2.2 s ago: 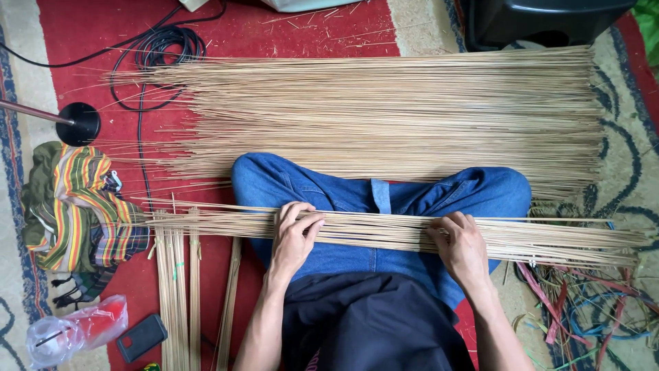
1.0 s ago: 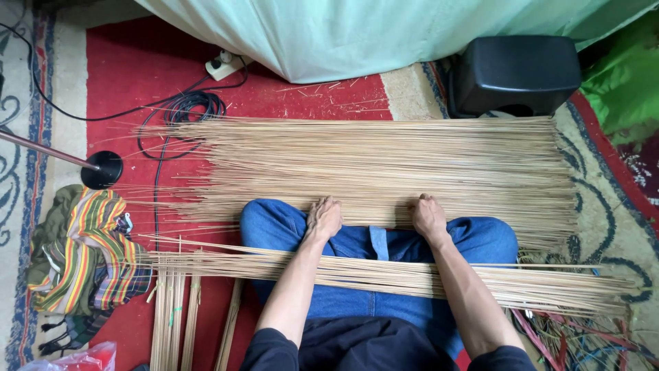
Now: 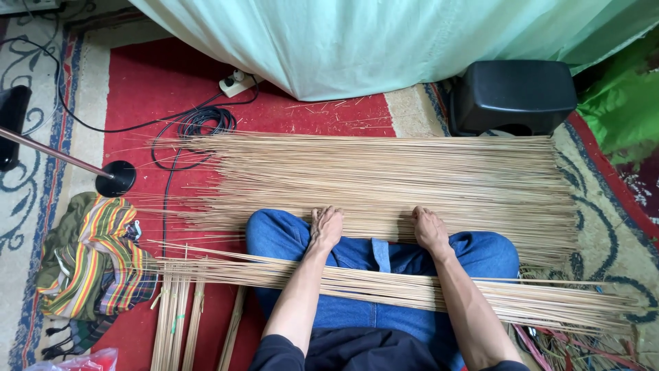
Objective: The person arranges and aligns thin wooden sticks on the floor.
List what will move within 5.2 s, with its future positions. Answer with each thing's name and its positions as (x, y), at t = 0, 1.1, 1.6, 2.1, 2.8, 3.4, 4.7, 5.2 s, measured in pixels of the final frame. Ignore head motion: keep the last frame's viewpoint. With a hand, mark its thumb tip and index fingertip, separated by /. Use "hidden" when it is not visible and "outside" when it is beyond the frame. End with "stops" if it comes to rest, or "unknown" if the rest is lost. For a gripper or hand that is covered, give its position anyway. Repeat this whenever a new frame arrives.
left hand: (340, 217)/(341, 217) (329, 250)/(332, 249) (322, 262)/(320, 262) (328, 260)/(322, 257) (342, 234)/(338, 221) (344, 233)/(342, 223) (347, 227)/(345, 226) (346, 225)/(347, 227)
right hand: (413, 220)/(414, 220) (429, 260)/(422, 259) (420, 279)/(422, 278) (417, 275)/(420, 275) (412, 230)/(411, 226) (412, 223)/(409, 227) (413, 231)/(412, 231) (413, 232)/(410, 231)

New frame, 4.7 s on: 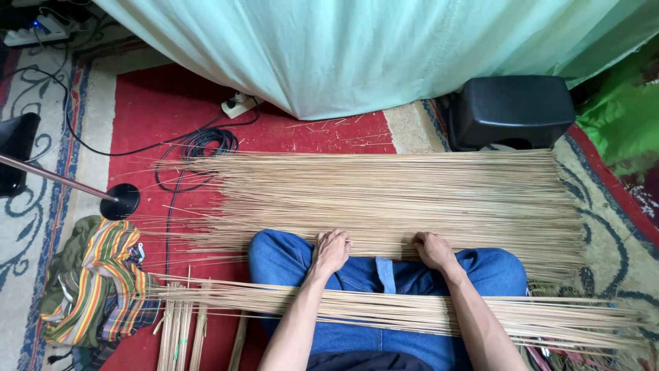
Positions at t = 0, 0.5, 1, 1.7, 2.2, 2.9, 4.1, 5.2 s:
left hand: (350, 243)/(348, 242) (349, 242)/(350, 243) (345, 249)/(350, 246) (343, 292)/(343, 291) (347, 270)/(346, 265) (350, 258)/(354, 244) (352, 236)/(352, 236) (338, 298)/(342, 298)
right hand: (416, 246)/(415, 245) (415, 247)/(413, 246) (428, 252)/(426, 252) (423, 302)/(425, 301) (417, 267)/(420, 264) (412, 244)/(404, 241) (410, 243)/(411, 242) (420, 305)/(415, 304)

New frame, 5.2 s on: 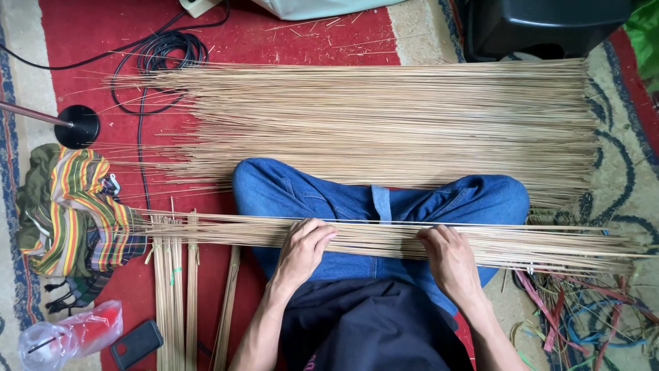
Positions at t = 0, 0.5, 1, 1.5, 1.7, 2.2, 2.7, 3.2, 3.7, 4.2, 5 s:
thin wooden stick: hidden hidden hidden hidden hidden hidden (389, 156) (395, 203) (388, 223) hidden hidden
left hand: (334, 235)/(337, 234) (334, 232)/(335, 231) (336, 227)/(336, 221) (351, 173)/(351, 167) (343, 174)/(343, 161) (340, 174)/(340, 161) (341, 152)/(342, 154) (328, 201)/(331, 198) (319, 234)/(318, 229) (365, 255)/(367, 227) (378, 250)/(373, 229)
right hand: (422, 239)/(416, 237) (414, 241)/(412, 239) (413, 228)/(416, 221) (414, 173)/(414, 167) (419, 168)/(415, 158) (420, 168)/(421, 165) (430, 161)/(432, 159) (458, 210)/(463, 207) (443, 245)/(447, 241) (387, 252)/(395, 221) (376, 247)/(393, 221)

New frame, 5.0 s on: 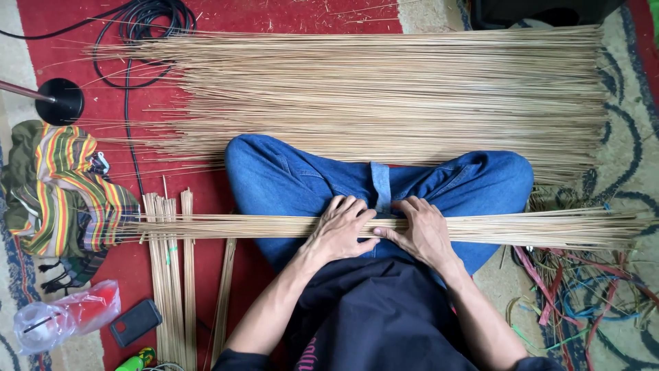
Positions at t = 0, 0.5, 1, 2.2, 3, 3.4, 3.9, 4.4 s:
long bundle of thin wooden sticks: (383, 228) (383, 226) (384, 214) stops
thin wooden stick: hidden hidden hidden hidden hidden hidden (382, 141) (391, 206)
left hand: (377, 238)/(372, 216) (383, 237)/(370, 217) (373, 224)/(366, 209) (414, 242)/(409, 239) (340, 157)/(338, 129) (337, 161)/(337, 137) (346, 140)/(343, 135) (331, 208)/(334, 203)
right hand: (374, 235)/(393, 208) (396, 242)/(395, 220) (389, 231)/(387, 211) (394, 149)/(399, 141) (411, 146)/(411, 145) (413, 147)/(412, 145) (416, 146)/(416, 143) (442, 217)/(440, 213)

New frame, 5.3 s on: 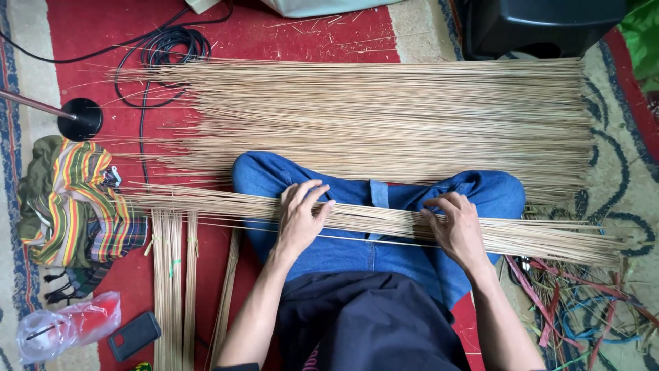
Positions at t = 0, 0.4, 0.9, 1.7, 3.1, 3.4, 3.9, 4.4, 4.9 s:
left hand: (334, 201)/(329, 188) (326, 155)/(323, 136) (314, 156)/(316, 143) (320, 139)/(319, 142) (307, 212)/(305, 210) (308, 211)/(304, 207) (338, 174)/(333, 162) (332, 171)/(334, 158) (327, 171)/(332, 158)
right hand: (421, 211)/(424, 206) (424, 161)/(424, 147) (438, 147)/(429, 146) (438, 143)/(434, 144) (444, 224)/(443, 222) (433, 224)/(434, 220) (410, 180)/(411, 173) (414, 165)/(409, 164) (416, 162)/(410, 165)

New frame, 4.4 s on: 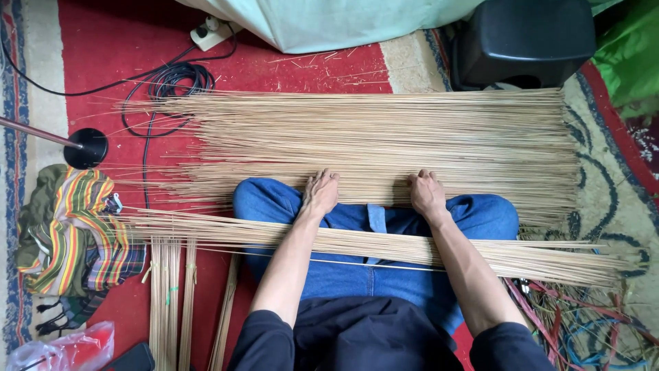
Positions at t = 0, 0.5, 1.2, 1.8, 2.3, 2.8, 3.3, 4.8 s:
thin wooden stick: hidden hidden (377, 175) (381, 213) hidden hidden hidden hidden
left hand: (335, 191)/(336, 179) (330, 192)/(335, 179) (333, 172)/(333, 173) (311, 213)/(309, 212) (306, 231)/(303, 229) (323, 210)/(317, 206) (343, 188)/(341, 175) (336, 171)/(335, 170)
right hand: (413, 185)/(409, 185) (415, 182)/(410, 185) (419, 179)/(417, 178) (444, 219)/(447, 217) (435, 244)/(440, 242) (425, 216)/(431, 215) (405, 188)/(404, 181) (423, 181)/(422, 177)

